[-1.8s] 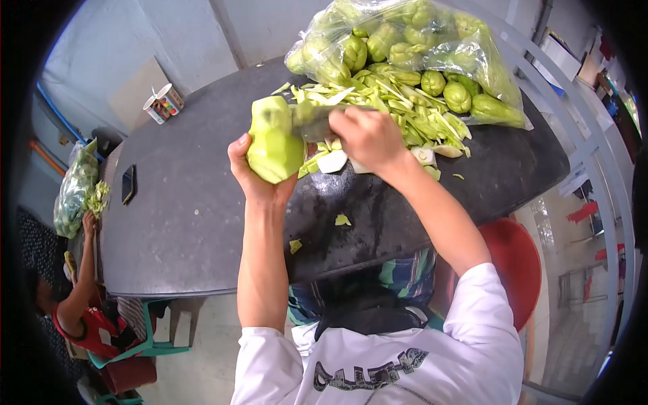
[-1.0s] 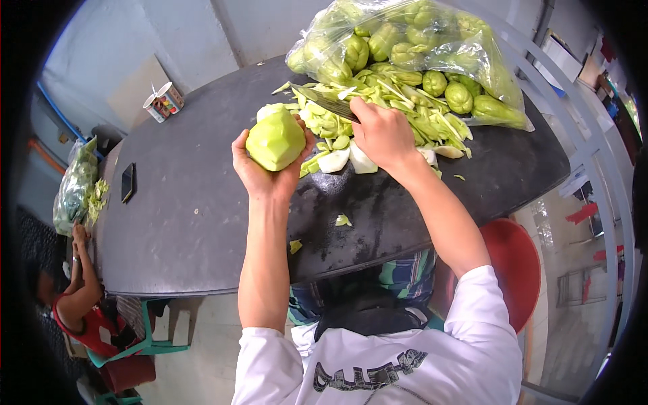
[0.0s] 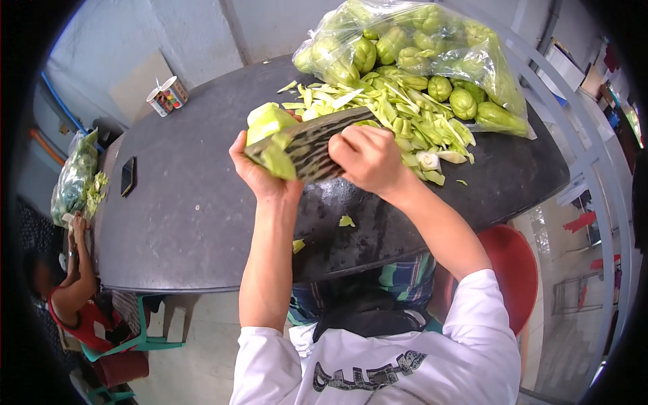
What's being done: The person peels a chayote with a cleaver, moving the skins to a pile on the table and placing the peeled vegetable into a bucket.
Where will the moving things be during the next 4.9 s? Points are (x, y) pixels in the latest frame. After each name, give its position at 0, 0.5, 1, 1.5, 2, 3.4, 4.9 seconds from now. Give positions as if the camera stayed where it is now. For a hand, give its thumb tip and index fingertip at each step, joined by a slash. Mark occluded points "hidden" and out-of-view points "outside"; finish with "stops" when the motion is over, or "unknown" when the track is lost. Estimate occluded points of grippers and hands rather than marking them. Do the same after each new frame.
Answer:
partly peeled chayote: (270, 126) (273, 121) (290, 140) (269, 124) (267, 134) (284, 134) (294, 141)
cleaver with patterned blade: (307, 148) (307, 149) (312, 117) (306, 145) (314, 129) (328, 115) (326, 105)
left hand: (235, 135)/(270, 109) (242, 133)/(281, 107) (250, 130)/(291, 108) (240, 128)/(274, 109) (235, 127)/(264, 109) (251, 122)/(280, 106) (261, 125)/(297, 110)
right hand: (336, 150)/(339, 147) (339, 148)/(339, 148) (344, 123)/(341, 121) (334, 147)/(339, 146) (347, 131)/(347, 131) (357, 128)/(360, 122) (356, 119)/(354, 113)

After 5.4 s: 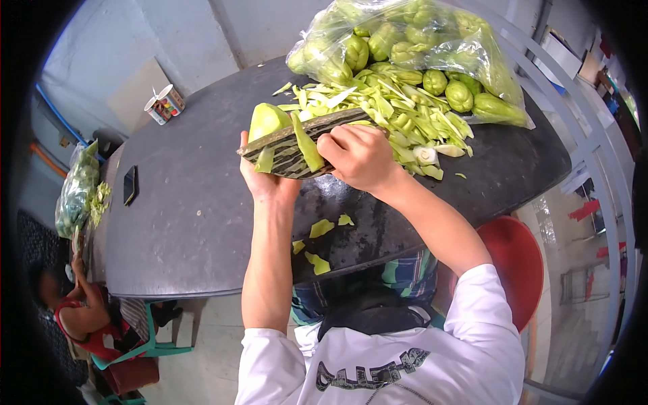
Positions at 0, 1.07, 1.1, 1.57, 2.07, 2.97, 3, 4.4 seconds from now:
partly peeled chayote: (269, 124) (282, 139) (282, 141) (282, 140) (275, 139) (270, 133) (270, 134) (274, 144)
cleaver with patterned blade: (298, 148) (313, 115) (313, 124) (319, 121) (315, 119) (292, 162) (292, 163) (321, 103)
left hand: (238, 135)/(269, 116) (249, 128)/(281, 110) (247, 129)/(280, 111) (250, 132)/(286, 113) (241, 130)/(277, 110) (241, 134)/(277, 121) (243, 134)/(278, 122) (239, 129)/(288, 106)
right hand: (326, 149)/(329, 146) (350, 125)/(349, 125) (351, 129)/(350, 129) (349, 130)/(349, 126) (345, 124)/(348, 126) (322, 160)/(322, 154) (320, 161)/(320, 156) (350, 120)/(349, 115)

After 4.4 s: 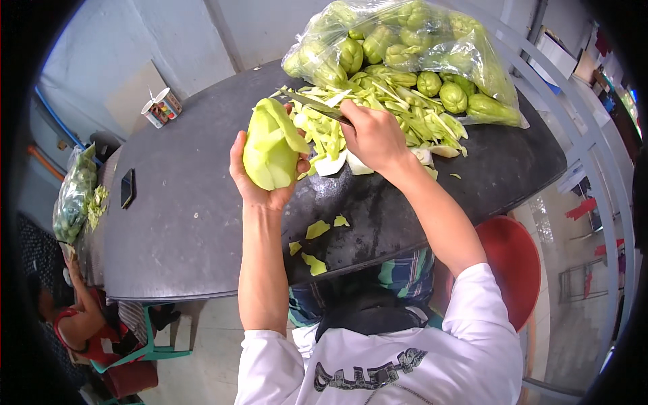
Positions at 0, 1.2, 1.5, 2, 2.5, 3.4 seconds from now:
partly peeled chayote: (271, 147) (281, 135) (284, 146) (266, 144) (263, 151) (265, 152)
cleaver with patterned blade: (317, 105) (312, 157) (326, 104) (291, 168) (308, 137) (298, 144)
left hand: (237, 132)/(285, 109) (257, 127)/(289, 117) (257, 128)/(296, 116) (235, 138)/(273, 125) (234, 137)/(261, 122) (234, 135)/(265, 118)
right hand: (345, 122)/(345, 117) (342, 151)/(349, 149) (353, 118)/(354, 113) (318, 166)/(318, 162) (337, 137)/(336, 136) (329, 144)/(328, 144)

